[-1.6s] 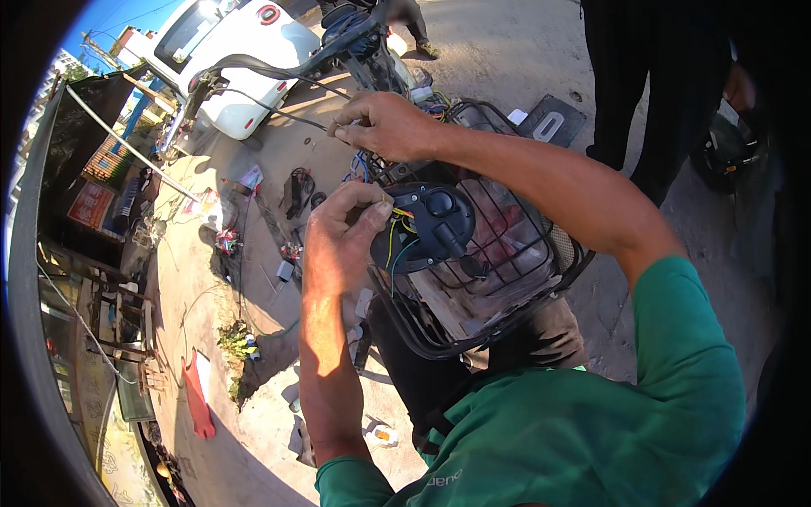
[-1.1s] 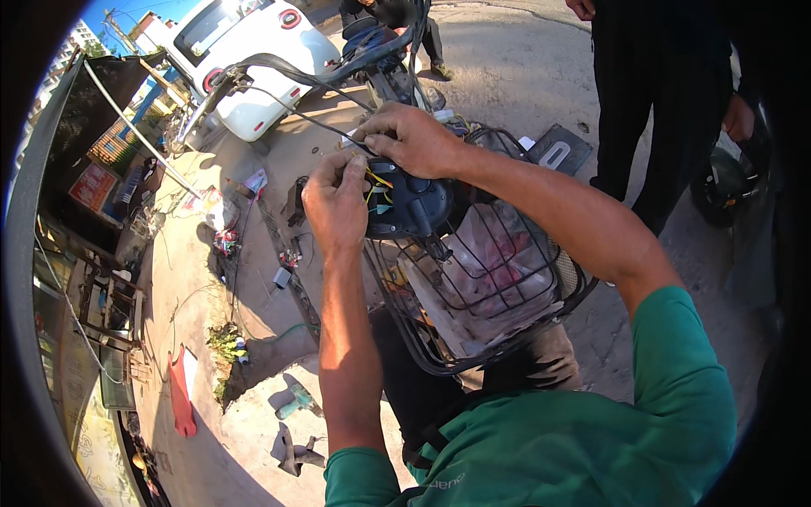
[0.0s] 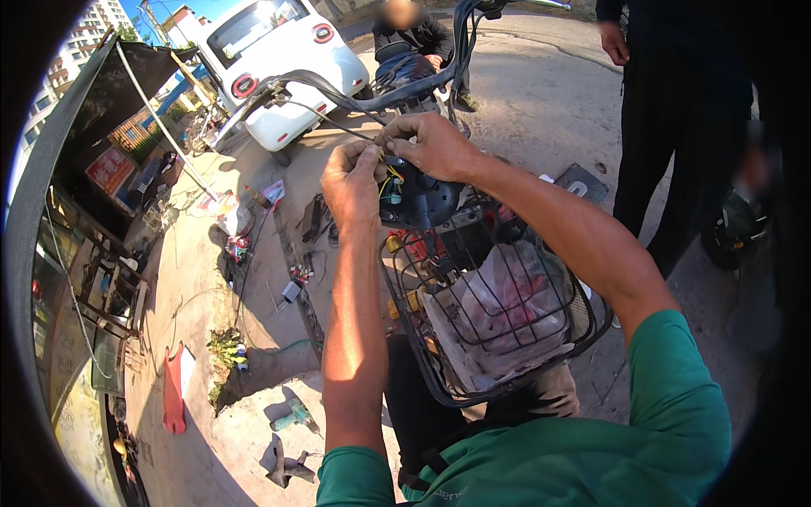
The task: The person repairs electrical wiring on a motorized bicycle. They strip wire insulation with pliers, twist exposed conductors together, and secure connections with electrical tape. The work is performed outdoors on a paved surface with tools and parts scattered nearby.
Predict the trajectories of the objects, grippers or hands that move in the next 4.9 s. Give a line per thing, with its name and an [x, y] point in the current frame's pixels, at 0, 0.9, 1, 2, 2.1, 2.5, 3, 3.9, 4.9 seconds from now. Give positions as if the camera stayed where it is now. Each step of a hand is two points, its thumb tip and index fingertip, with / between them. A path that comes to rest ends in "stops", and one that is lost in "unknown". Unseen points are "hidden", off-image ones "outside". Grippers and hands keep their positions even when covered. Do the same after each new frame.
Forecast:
black plastic housing with colored wires: [416, 195] [414, 209] [415, 209] [415, 211] [413, 212] [415, 217] stops
left hand: [372, 146]/[370, 144] [380, 157]/[374, 147] [380, 157]/[373, 147] [368, 154]/[367, 154] [367, 155]/[366, 155] [362, 156]/[361, 150] [371, 169]/[368, 147] [367, 158]/[362, 158] [369, 159]/[361, 165]
right hand: [386, 145]/[384, 141] [386, 152]/[379, 148] [386, 152]/[379, 148] [386, 159]/[380, 150] [385, 161]/[381, 154] [385, 161]/[383, 157] [386, 166]/[386, 159] [385, 172]/[385, 164] [384, 175]/[382, 167]

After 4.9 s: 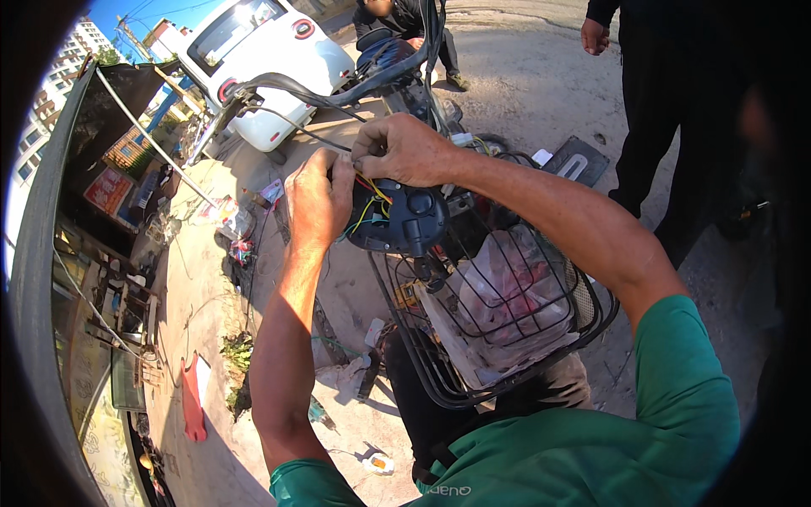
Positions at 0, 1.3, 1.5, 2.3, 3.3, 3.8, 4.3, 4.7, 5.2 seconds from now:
left hand: [345, 157]/[339, 164] [349, 219]/[340, 219] [343, 195]/[337, 200] [356, 170]/[355, 165] [356, 170]/[352, 164] [355, 171]/[352, 165] [347, 170]/[343, 168] [236, 125]/[260, 126] [202, 126]/[253, 98]
right hand: [363, 172]/[361, 163] [359, 165]/[364, 156] [359, 163]/[366, 157] [360, 160]/[363, 152] [362, 164]/[359, 154] [360, 164]/[360, 155] [360, 153]/[364, 141] [356, 157]/[360, 148] [360, 159]/[364, 152]

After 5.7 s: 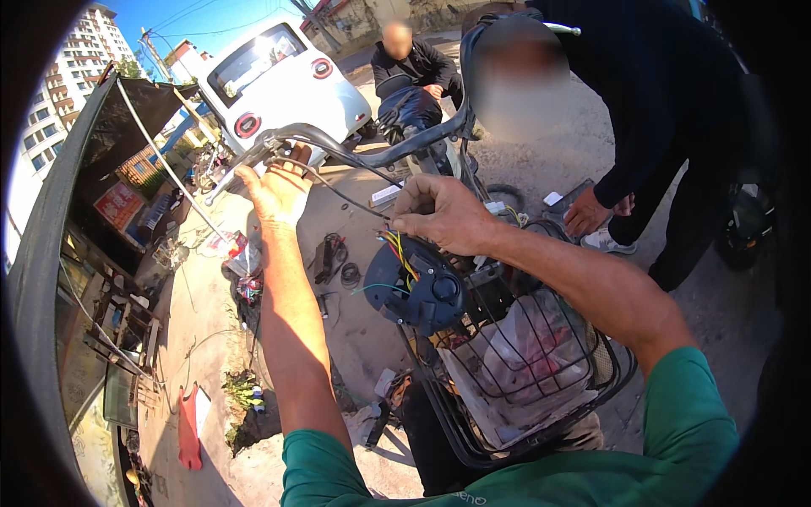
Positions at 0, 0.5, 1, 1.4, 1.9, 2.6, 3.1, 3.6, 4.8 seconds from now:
black plastic housing with colored wires: [417, 284] [417, 287] [417, 290] [418, 290] [433, 311] [444, 317] [447, 323] [445, 317] [454, 326]
thin black cable: [332, 188] [332, 189] [333, 191] [334, 192] [335, 199] [340, 210] [339, 211] [347, 209] [351, 215]
left hand: [233, 170]/[280, 138] [232, 168]/[284, 138] [229, 170]/[283, 138] [229, 168]/[282, 135] [373, 293]/[369, 266] [397, 287]/[391, 278] [399, 291]/[392, 284] [389, 300]/[383, 289] [402, 314]/[394, 304]
right hand: [395, 224]/[398, 217] [396, 228]/[399, 221] [396, 231]/[398, 225] [394, 233]/[397, 225] [395, 264]/[395, 252] [436, 272]/[431, 258] [415, 288]/[416, 271] [428, 273]/[427, 258] [429, 278]/[429, 273]

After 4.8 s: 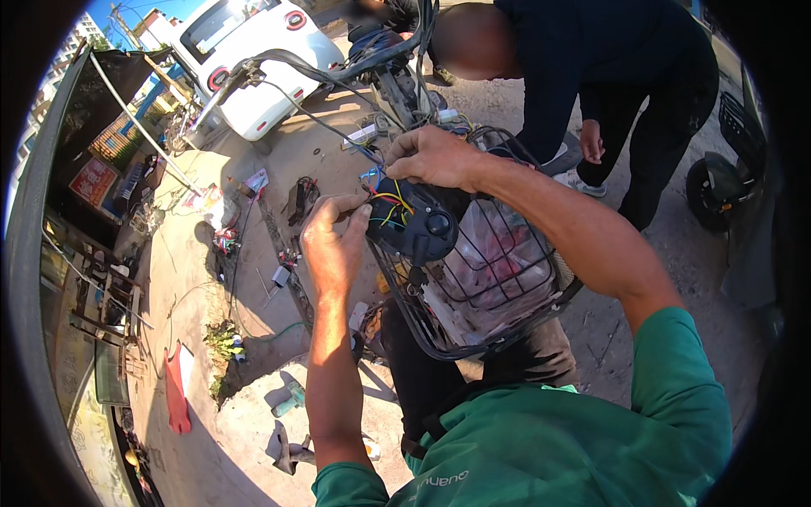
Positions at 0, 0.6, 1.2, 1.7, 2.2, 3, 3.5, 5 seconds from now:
left hand: [363, 210]/[356, 201] [364, 209]/[357, 201] [363, 209]/[361, 200] [362, 206]/[360, 200] [360, 207]/[360, 195] [379, 184]/[373, 175] [381, 183]/[376, 175] [322, 233]/[314, 218]
right hand: [388, 175]/[389, 173] [387, 182]/[391, 181] [391, 183]/[391, 182] [389, 184]/[390, 182] [389, 185]/[391, 183] [391, 184]/[391, 180] [397, 182]/[392, 178] [410, 162]/[414, 164]

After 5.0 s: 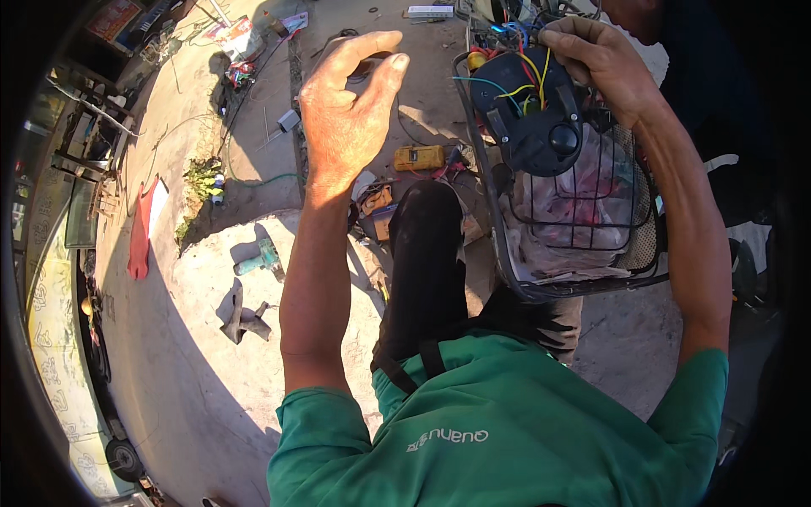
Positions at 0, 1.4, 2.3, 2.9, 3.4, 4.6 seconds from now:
black plastic housing with colored wires: [527, 112] [641, 94] [525, 117] [518, 120] [520, 124] [527, 129]
roll of electrical tape: hidden [379, 265] [343, 179] [469, 16] [489, 31] [484, 47]
left hand: [397, 60]/[392, 38] [380, 257]/[380, 257] [350, 195]/[346, 185] [475, 53]/[468, 4] [503, 52]/[497, 6] [501, 60]/[498, 32]
right hand: [545, 37]/[541, 43] [663, 49]/[668, 35] [542, 45]/[551, 57] [516, 52]/[512, 49] [511, 52]/[509, 45] [513, 56]/[507, 58]

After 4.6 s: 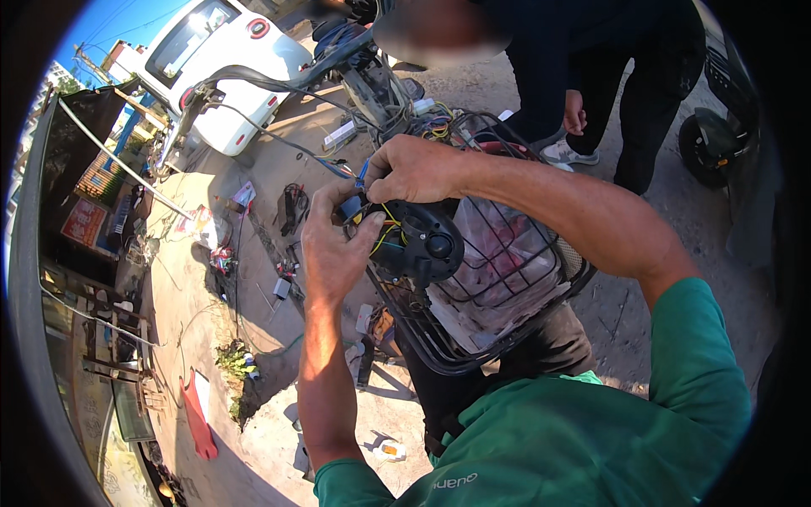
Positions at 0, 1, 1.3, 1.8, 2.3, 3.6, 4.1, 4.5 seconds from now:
roll of electrical tape: [351, 210] [354, 228] [354, 230] [353, 233] [344, 237] [351, 228] [357, 224] [350, 219]
left hand: [368, 210]/[354, 190] [354, 212]/[356, 207] [360, 202]/[358, 207] [353, 207]/[357, 208] [347, 211]/[351, 211] [356, 205]/[361, 203] [356, 205]/[361, 204] [352, 201]/[354, 204]

